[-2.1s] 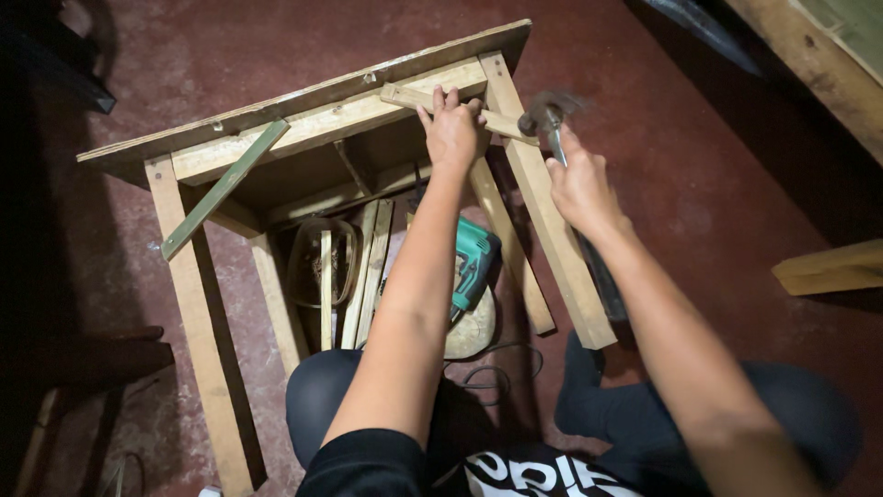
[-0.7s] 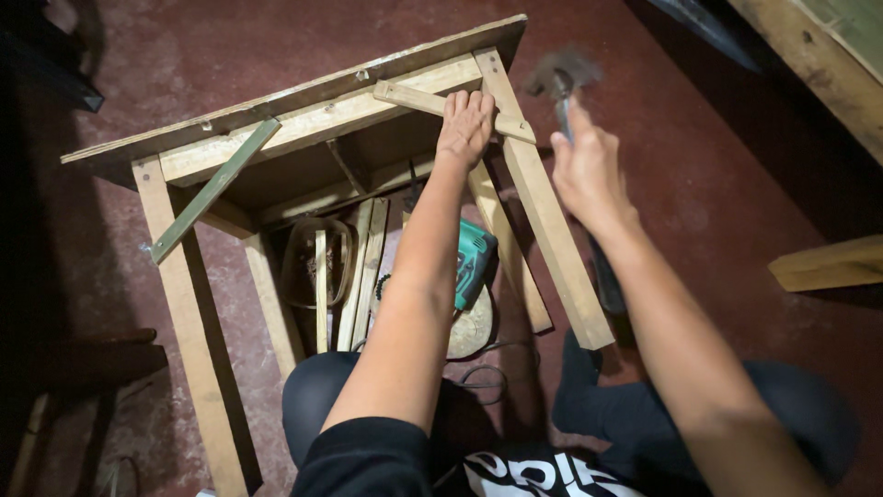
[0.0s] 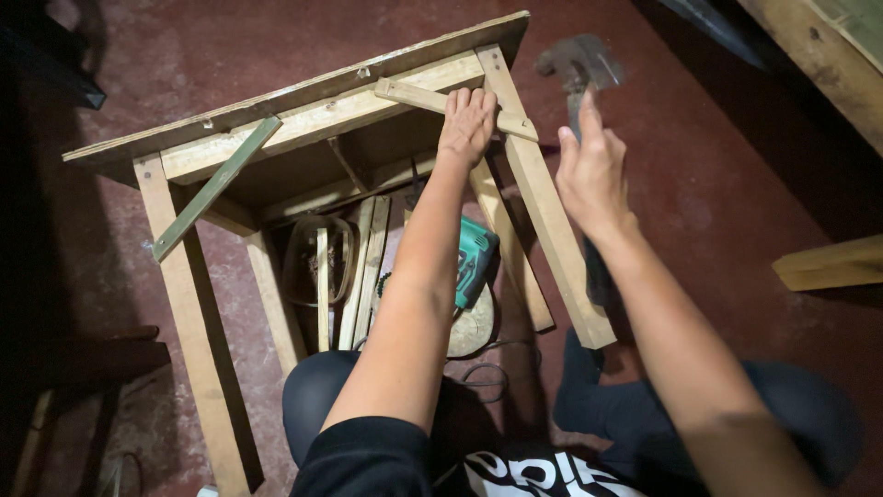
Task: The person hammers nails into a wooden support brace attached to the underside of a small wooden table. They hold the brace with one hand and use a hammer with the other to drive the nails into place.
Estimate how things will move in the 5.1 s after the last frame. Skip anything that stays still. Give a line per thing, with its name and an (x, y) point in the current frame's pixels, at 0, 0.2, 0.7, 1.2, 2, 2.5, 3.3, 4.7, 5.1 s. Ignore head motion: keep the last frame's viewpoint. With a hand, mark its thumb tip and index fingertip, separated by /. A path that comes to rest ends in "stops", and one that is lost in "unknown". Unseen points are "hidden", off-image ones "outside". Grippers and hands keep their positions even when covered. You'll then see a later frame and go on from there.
claw hammer with dark handle: (575, 110) (553, 133) (555, 130) (552, 138) (553, 133) (570, 117) (554, 141) (560, 137) (553, 140)
right hand: (563, 129)/(585, 84) (555, 156)/(561, 115) (552, 151)/(558, 109) (550, 158)/(560, 119) (551, 157)/(560, 113) (560, 137)/(577, 95) (550, 160)/(557, 126) (552, 157)/(565, 115) (550, 160)/(558, 127)

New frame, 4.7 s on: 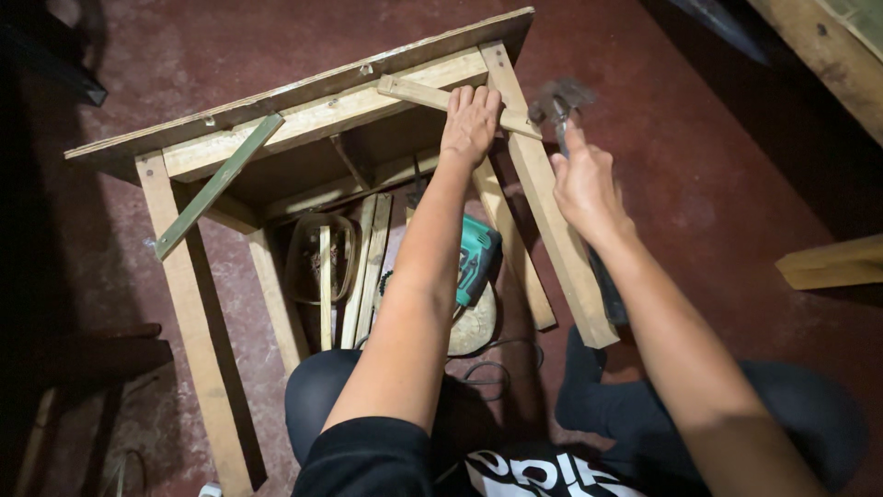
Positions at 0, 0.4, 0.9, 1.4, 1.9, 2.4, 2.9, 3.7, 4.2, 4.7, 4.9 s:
claw hammer with dark handle: (563, 135) (556, 138) (579, 113) (560, 138) (561, 136) (589, 106) (564, 138) (580, 113) (560, 140) stops
right hand: (555, 156)/(568, 113) (553, 159)/(561, 125) (569, 131)/(593, 91) (556, 158)/(564, 126) (555, 155)/(565, 127) (577, 128)/(604, 80) (557, 156)/(565, 122) (569, 129)/(590, 87) (557, 160)/(564, 132) stops

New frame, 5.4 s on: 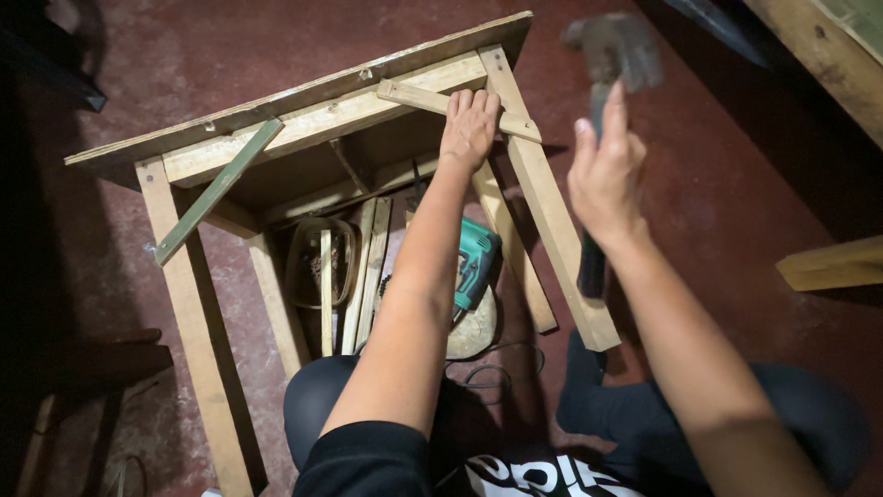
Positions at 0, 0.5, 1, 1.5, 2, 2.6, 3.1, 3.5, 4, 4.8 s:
claw hammer with dark handle: (599, 105) (568, 136) (559, 141) (604, 93) (564, 140) (559, 141) (559, 140) (594, 103) (565, 135) (558, 140)
right hand: (584, 127)/(613, 85) (562, 158)/(567, 122) (553, 162)/(559, 130) (592, 121)/(620, 79) (560, 164)/(568, 121) (552, 160)/(558, 121) (552, 158)/(557, 124) (580, 128)/(606, 85) (556, 153)/(566, 113) (554, 159)/(562, 122)

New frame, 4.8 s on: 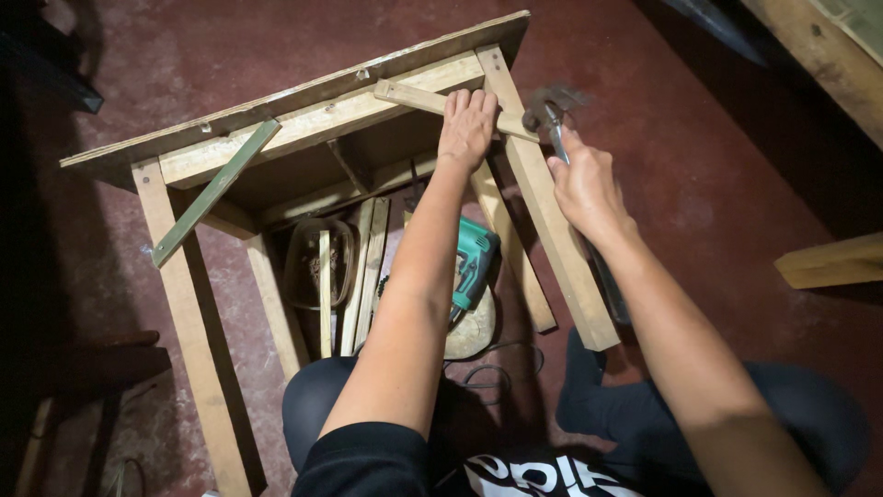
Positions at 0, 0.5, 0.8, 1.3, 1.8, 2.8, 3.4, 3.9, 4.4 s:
claw hammer with dark handle: (557, 141) (573, 124) (574, 122) (563, 141) (558, 142) (561, 139) (565, 135) (559, 141) (602, 109)
right hand: (553, 160)/(561, 123) (565, 143)/(580, 100) (564, 144)/(579, 108) (558, 158)/(565, 121) (553, 161)/(556, 124) (556, 157)/(563, 116) (556, 152)/(569, 105) (556, 161)/(570, 115) (583, 132)/(619, 89)

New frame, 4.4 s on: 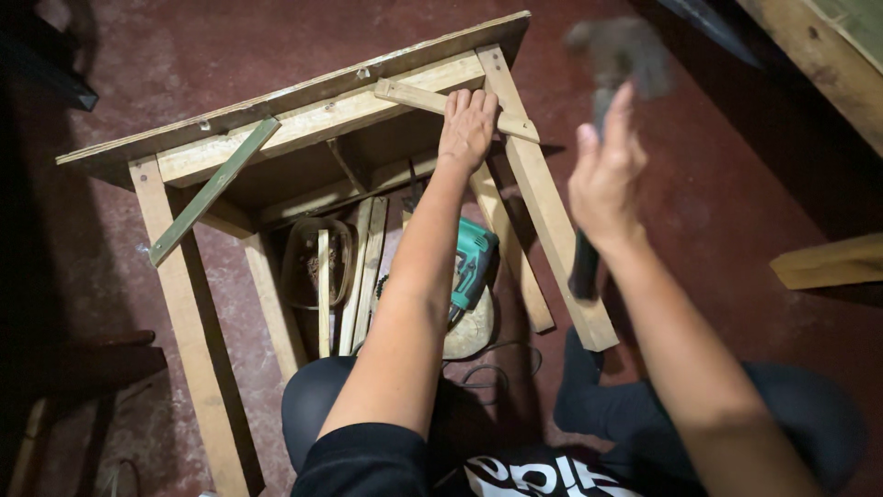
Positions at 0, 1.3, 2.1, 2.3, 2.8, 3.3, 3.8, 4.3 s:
claw hammer with dark handle: (603, 108) (556, 140) (552, 143) (562, 134) (556, 137) (574, 118) (574, 115) (554, 139)
right hand: (583, 130)/(619, 88) (553, 158)/(561, 121) (551, 160)/(555, 124) (556, 153)/(562, 117) (553, 153)/(557, 119) (566, 143)/(583, 104) (567, 135)/(584, 93) (551, 156)/(557, 121)

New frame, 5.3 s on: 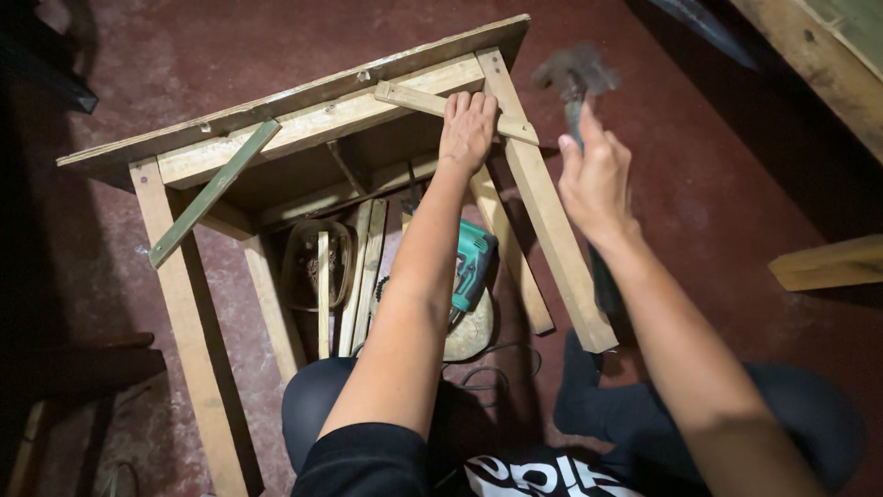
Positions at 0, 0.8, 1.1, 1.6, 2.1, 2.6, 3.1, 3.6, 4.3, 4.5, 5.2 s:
claw hammer with dark handle: (574, 119) (575, 124) (563, 141) (568, 131) (567, 142) (568, 162) (578, 156) (566, 120) (574, 119) (554, 141) (604, 87)
left hand: (489, 116)/(491, 107) (489, 116)/(491, 105) (489, 115)/(491, 101) (486, 118)/(491, 104) (488, 118)/(490, 104) (489, 117)/(493, 101) (523, 143)/(490, 97) (478, 132)/(487, 101) (482, 127)/(490, 103) stops
right hand: (567, 140)/(584, 96) (564, 148)/(580, 107) (561, 160)/(567, 124) (560, 147)/(569, 121) (560, 153)/(571, 123) (584, 137)/(549, 157) (563, 158)/(560, 152) (557, 141)/(570, 104) (566, 143)/(584, 101) (554, 159)/(557, 131) (587, 109)/(620, 60)

